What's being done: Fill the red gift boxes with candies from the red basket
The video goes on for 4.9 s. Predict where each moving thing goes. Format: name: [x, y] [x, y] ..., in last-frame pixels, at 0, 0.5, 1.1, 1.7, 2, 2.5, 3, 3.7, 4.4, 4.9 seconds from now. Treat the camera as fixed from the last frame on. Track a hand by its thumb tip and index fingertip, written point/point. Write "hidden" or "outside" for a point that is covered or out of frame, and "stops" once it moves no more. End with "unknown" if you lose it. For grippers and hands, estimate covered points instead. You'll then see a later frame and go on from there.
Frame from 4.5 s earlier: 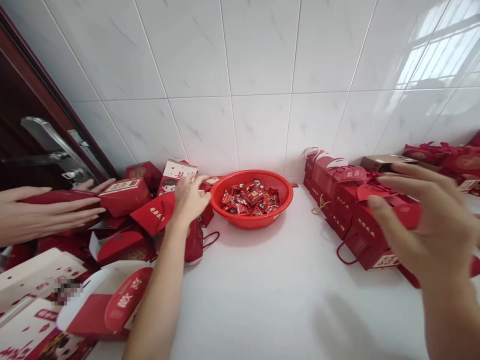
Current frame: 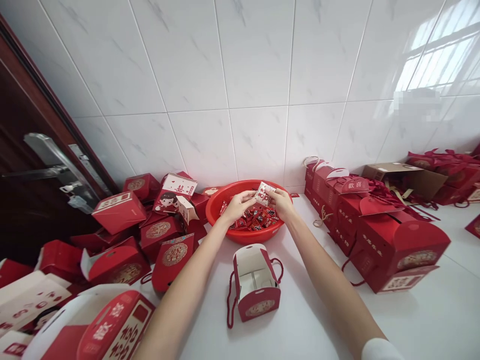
left hand: [258, 200]/[261, 195] [255, 221]/[257, 216] [252, 214]/[255, 207] [252, 210]/[254, 210] [257, 193]/[251, 203] [253, 196]/[258, 202] [253, 234]/[257, 235] [261, 231]/[261, 237] [254, 201]/[255, 196] [253, 195]/[251, 184]
right hand: [262, 187]/[264, 191] [269, 187]/[271, 189] [269, 189]/[270, 188] [268, 190]/[269, 188] [259, 200]/[260, 199] [257, 193]/[260, 197] [263, 190]/[265, 192] [263, 190]/[266, 190] [259, 194]/[260, 194] [266, 188]/[263, 188]

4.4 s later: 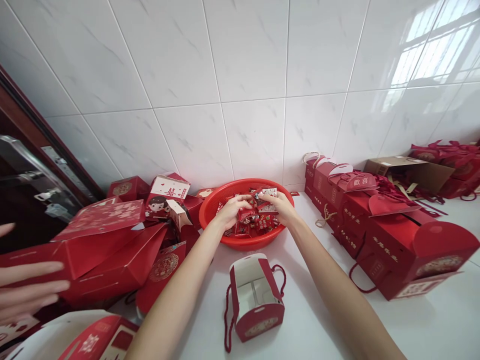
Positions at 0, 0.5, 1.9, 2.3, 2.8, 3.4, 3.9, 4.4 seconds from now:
small red gift box with gold emblem and cord handles: [257, 298] [257, 298] [257, 298] [251, 298] [263, 288] stops
white and red candy packet with a bunch of wrapped candies: [268, 198] [273, 195] [284, 189] [281, 203] [262, 231] [262, 259] [257, 266] [260, 283]
left hand: [252, 203]/[253, 197] [250, 197]/[247, 185] [249, 258]/[239, 274] [240, 281]/[240, 283] [243, 295]/[248, 269] [243, 298]/[240, 268] [242, 298]/[257, 262] [240, 299]/[259, 253]
right hand: [257, 195]/[257, 195] [264, 189]/[261, 188] [267, 195]/[268, 190] [264, 219]/[263, 212] [256, 248]/[258, 244] [259, 269]/[262, 252] [250, 273]/[254, 270] [263, 270]/[257, 260]

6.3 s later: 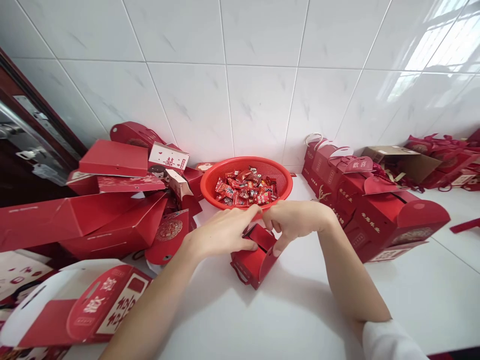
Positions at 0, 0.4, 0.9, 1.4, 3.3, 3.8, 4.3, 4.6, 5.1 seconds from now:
small red gift box with gold emblem and cord handles: [255, 258] [259, 265] [257, 254] [266, 255] [435, 256] [437, 258] [441, 261] stops
left hand: [254, 242]/[255, 227] [261, 265]/[255, 251] [256, 243]/[258, 231] [260, 267]/[276, 225] [251, 200]/[247, 195] [249, 200]/[247, 197] [223, 183]/[227, 176] [187, 186]/[195, 175] [193, 182]/[192, 183]
right hand: [271, 267]/[274, 237] [264, 264]/[261, 241] [273, 235]/[280, 226] [280, 231]/[279, 230] outside/[474, 222] unknown

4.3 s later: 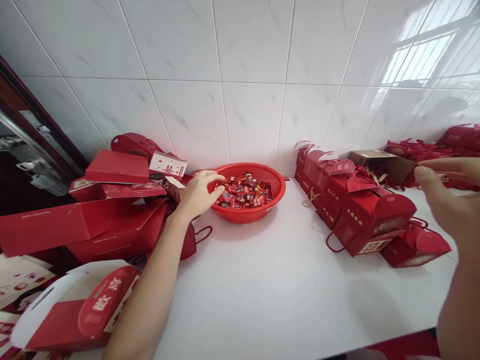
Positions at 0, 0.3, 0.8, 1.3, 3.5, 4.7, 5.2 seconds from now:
white and red gift box with cartoon couple: [175, 190] [177, 188] [179, 183] [182, 177] [253, 247] stops
left hand: [221, 186]/[225, 181] [187, 191]/[194, 181] [192, 187]/[191, 188] [206, 172]/[197, 161] [243, 214]/[245, 195] [243, 213]/[249, 203] [243, 187]/[245, 178]
right hand: [417, 175]/[407, 164] [301, 178]/[296, 181] [250, 185]/[245, 192] [241, 187]/[238, 182] [254, 203]/[250, 192] [257, 182]/[256, 180] [255, 179]/[256, 178]

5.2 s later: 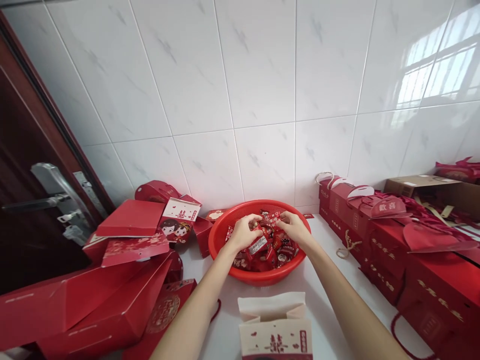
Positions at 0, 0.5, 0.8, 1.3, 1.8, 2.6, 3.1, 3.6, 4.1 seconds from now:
handful of red wrapped candies: [275, 221] [274, 220] [274, 222] [275, 223] [276, 218] [283, 213] [282, 216] stops
left hand: [261, 232]/[263, 220] [255, 224]/[257, 214] [252, 234]/[263, 229] [270, 260]/[263, 260] [272, 240]/[274, 235] [275, 243]/[279, 232] [274, 227]/[256, 227] [278, 212]/[262, 222] [282, 212]/[272, 219]
right hand: [275, 222]/[276, 220] [272, 222]/[277, 222] [272, 223]/[278, 223] [275, 225]/[279, 224] [278, 217]/[281, 216] [282, 211]/[285, 212] [280, 213]/[284, 213] [277, 218]/[282, 216] [272, 222]/[277, 217]

